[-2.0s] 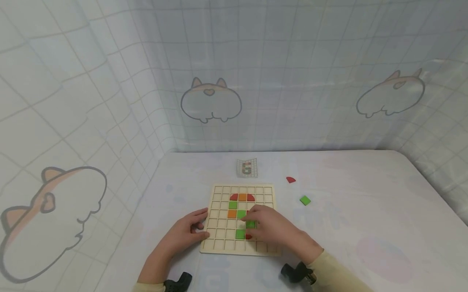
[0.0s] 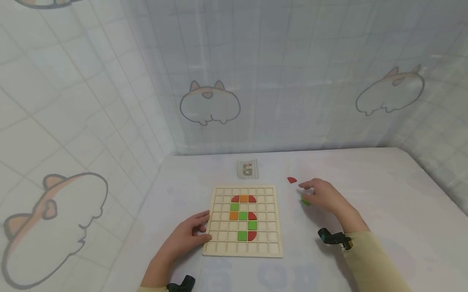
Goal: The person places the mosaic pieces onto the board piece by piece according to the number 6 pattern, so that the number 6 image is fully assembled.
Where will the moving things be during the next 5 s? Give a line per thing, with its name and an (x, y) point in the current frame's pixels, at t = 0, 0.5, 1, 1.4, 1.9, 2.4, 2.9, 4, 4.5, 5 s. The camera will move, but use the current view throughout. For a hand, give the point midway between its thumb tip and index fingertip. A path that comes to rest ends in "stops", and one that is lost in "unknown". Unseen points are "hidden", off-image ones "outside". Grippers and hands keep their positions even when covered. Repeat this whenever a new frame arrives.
red quarter-circle mosaic piece: (292, 180) (292, 180) (291, 187) (292, 186) (287, 188) (273, 197) (258, 206) (233, 233) stops
right hand: (296, 192) (286, 182) (287, 189) (285, 190) (281, 191) (266, 201) (251, 212) (224, 239) stops

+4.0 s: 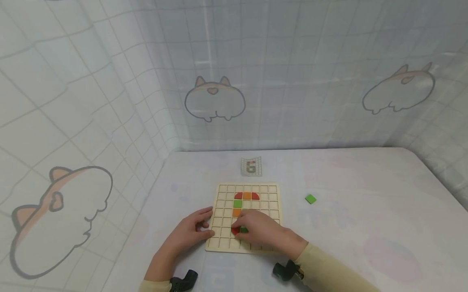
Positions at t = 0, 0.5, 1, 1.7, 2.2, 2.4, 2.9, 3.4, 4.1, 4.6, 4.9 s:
green square mosaic piece: (311, 199) (311, 199) (311, 199) (311, 199) (311, 199) (311, 199) (311, 199) (312, 199) (303, 197) (291, 197) (282, 199)
right hand: (227, 235) (226, 236) (227, 232) (261, 210) (286, 202) (296, 200) (302, 203) (305, 202) (298, 200) (285, 201) (276, 203)

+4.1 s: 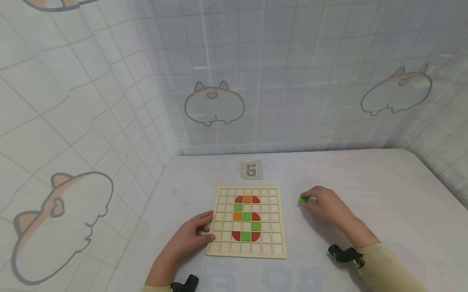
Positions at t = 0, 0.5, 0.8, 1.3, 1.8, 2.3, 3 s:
green square mosaic piece: (303, 200) (291, 199) (282, 202) (266, 208) (252, 215) (243, 222) (237, 226)
right hand: (298, 203) (285, 203) (276, 206) (259, 212) (246, 219) (234, 227) (228, 231)

